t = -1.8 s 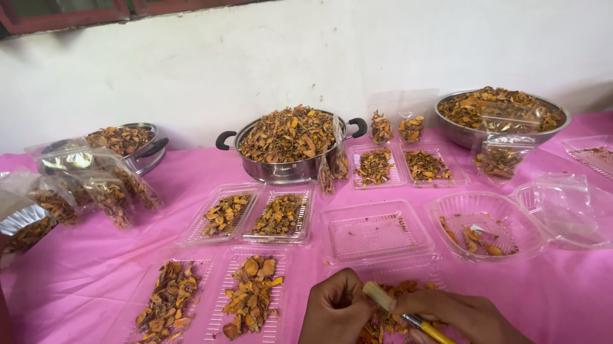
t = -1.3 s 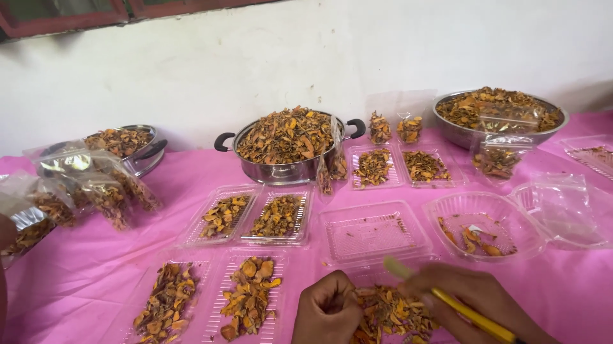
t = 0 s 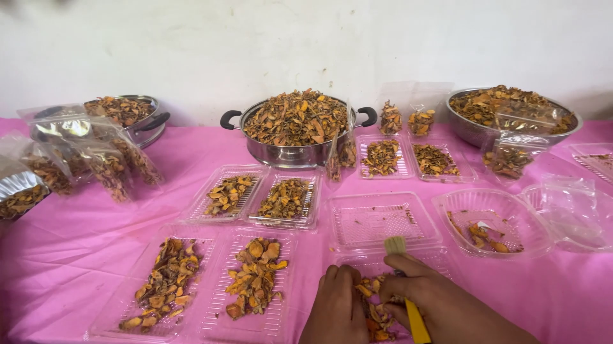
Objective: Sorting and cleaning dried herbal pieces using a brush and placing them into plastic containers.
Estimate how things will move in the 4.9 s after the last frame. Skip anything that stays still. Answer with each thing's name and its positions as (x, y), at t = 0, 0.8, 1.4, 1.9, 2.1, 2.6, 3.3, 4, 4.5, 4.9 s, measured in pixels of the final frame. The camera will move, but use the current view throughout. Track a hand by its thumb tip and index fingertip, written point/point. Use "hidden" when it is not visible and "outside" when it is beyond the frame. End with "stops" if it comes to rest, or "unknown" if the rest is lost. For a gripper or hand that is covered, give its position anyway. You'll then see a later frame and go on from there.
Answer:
yellow-handled brush: (410, 302) (435, 316) (462, 300) (447, 299) (456, 297) (439, 318) (521, 228) (450, 287) stops
broad tan dried herb slice: hidden (383, 279) (387, 281) (402, 294) (397, 287) hidden hidden hidden hidden hidden
left hand: (349, 299)/(361, 288) (374, 277)/(367, 294) (371, 277)/(371, 290) (391, 295)/(385, 303) (385, 295)/(375, 307) (382, 284)/(368, 302) (360, 282)/(363, 278) (353, 286)/(360, 280) (388, 292)/(385, 286) (382, 286)/(377, 301)
right hand: (384, 308)/(385, 313) (443, 318)/(422, 319) (433, 296)/(421, 279) (419, 298)/(408, 299) (443, 305)/(432, 279) (441, 310)/(420, 294) (499, 218)/(487, 212) (430, 280)/(420, 278) (418, 276)/(417, 276) (424, 269)/(414, 256)

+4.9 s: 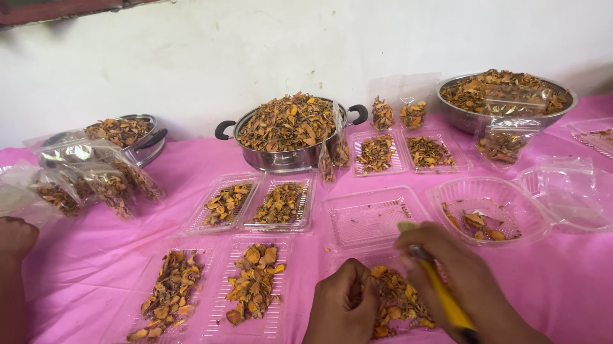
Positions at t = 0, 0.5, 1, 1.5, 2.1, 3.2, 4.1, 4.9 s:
yellow-handled brush: (436, 282) (430, 306) (423, 296) (455, 296) (430, 294) (396, 309) (450, 287) (422, 289)
left hand: (374, 282)/(368, 297) (368, 294)/(362, 301) (375, 291)/(368, 310) (375, 291)/(366, 304) (379, 290)/(374, 301) (352, 299)/(355, 287) (373, 270)/(370, 288) (364, 270)/(367, 287)
right hand: (407, 263)/(399, 251) (419, 294)/(406, 290) (400, 300)/(385, 285) (420, 293)/(411, 266) (394, 285)/(392, 290) (367, 313)/(374, 323) (427, 270)/(408, 261) (405, 292)/(391, 272)

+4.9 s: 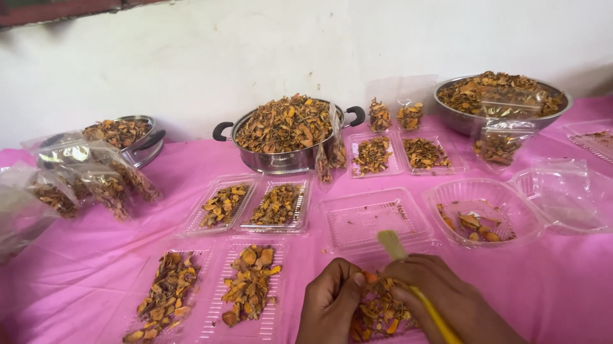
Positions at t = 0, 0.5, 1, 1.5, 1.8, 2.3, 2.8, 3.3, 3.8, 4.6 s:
yellow-handled brush: (419, 291) (422, 287) (433, 297) (472, 292) (414, 285) (494, 221) (378, 302) (382, 294) (415, 284) (469, 305)
left hand: (361, 273)/(363, 290) (368, 286)/(366, 297) (363, 281)/(368, 295) (355, 281)/(357, 295) (367, 284)/(366, 292) (346, 287)/(344, 269) (331, 281)/(339, 276) (333, 284)/(341, 276) (370, 288)/(375, 280) (356, 283)/(360, 296)
right hand: (401, 294)/(387, 275) (390, 282)/(381, 280) (408, 299)/(398, 274) (427, 275)/(413, 268) (375, 275)/(375, 277) (469, 210)/(453, 201) (350, 307)/(348, 305) (352, 291)/(357, 299) (372, 278)/(376, 287) (432, 279)/(415, 280)

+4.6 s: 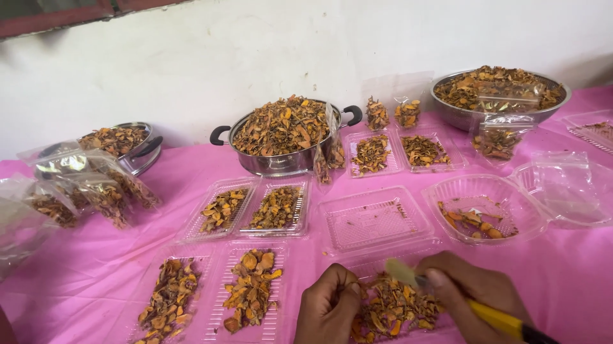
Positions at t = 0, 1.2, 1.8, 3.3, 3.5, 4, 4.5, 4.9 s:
yellow-handled brush: (469, 306) (422, 315) (433, 290) (412, 309) (407, 309) (405, 308) (419, 296) (477, 291)
left hand: (355, 287)/(359, 300) (358, 284)/(357, 306) (363, 285)/(365, 303) (342, 302)/(351, 292) (339, 304)/(351, 292) (344, 299)/(354, 293) (381, 300)/(373, 306) (361, 282)/(362, 293)
right hand: (431, 281)/(414, 281) (408, 305)/(395, 293) (390, 268)/(384, 274) (381, 321)/(375, 316) (376, 316)/(377, 318) (379, 315)/(373, 313) (388, 300)/(384, 303) (433, 262)/(413, 242)

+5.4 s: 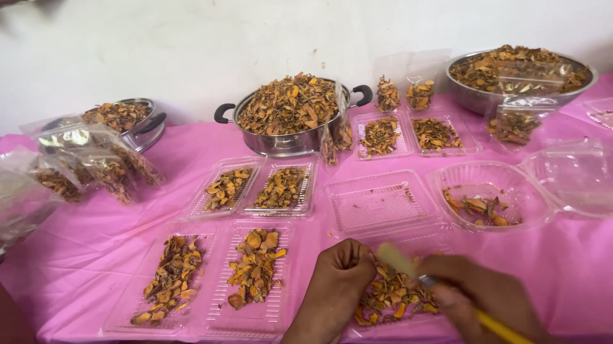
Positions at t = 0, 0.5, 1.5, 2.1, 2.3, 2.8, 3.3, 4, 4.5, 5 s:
yellow-handled brush: (455, 301) (440, 281) (450, 285) (515, 198) (503, 244) (428, 287) (439, 274) (383, 284) stops
left hand: (373, 263)/(370, 270) (380, 265)/(377, 278) (371, 251)/(374, 274) (355, 266)/(358, 262) (346, 271)/(353, 260) (346, 275)/(352, 263) (341, 273)/(351, 264) (337, 276)/(349, 266) (336, 275)/(347, 265) (333, 281)/(349, 266)
right hand: (436, 285)/(419, 270) (404, 273)/(401, 261) (428, 283)/(419, 271) (484, 189)/(480, 187) (461, 214)/(444, 209) (401, 297)/(393, 295) (402, 282)/(389, 273) (357, 293)/(367, 294) (358, 297)/(359, 298) (362, 291)/(358, 289)

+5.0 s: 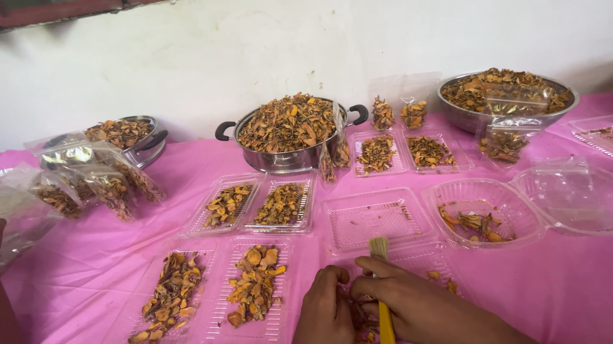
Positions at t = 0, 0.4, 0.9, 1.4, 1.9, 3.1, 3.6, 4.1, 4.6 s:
yellow-handled brush: (383, 303) (399, 286) (460, 274) (448, 297) (404, 293) (418, 286) (516, 221) (497, 269) (515, 273)
round clear plastic clamshell container: (484, 211) (484, 211) (484, 211) (484, 211) (484, 211) (484, 211) (484, 211) (474, 216) (480, 224)
left hand: (333, 300)/(348, 284) (357, 292)/(358, 288) (367, 286)/(365, 296) (367, 275)/(367, 291) (367, 281)/(366, 297) (372, 282)/(369, 305) (358, 283)/(358, 278) (335, 298)/(349, 270) (327, 299)/(343, 274)
right hand: (362, 310)/(358, 308) (369, 287)/(377, 294) (421, 256)/(405, 237) (440, 295)/(422, 288) (389, 299)/(388, 280) (393, 281)/(391, 283) (488, 212)/(484, 214) (471, 251)/(448, 242) (490, 259)/(464, 254)

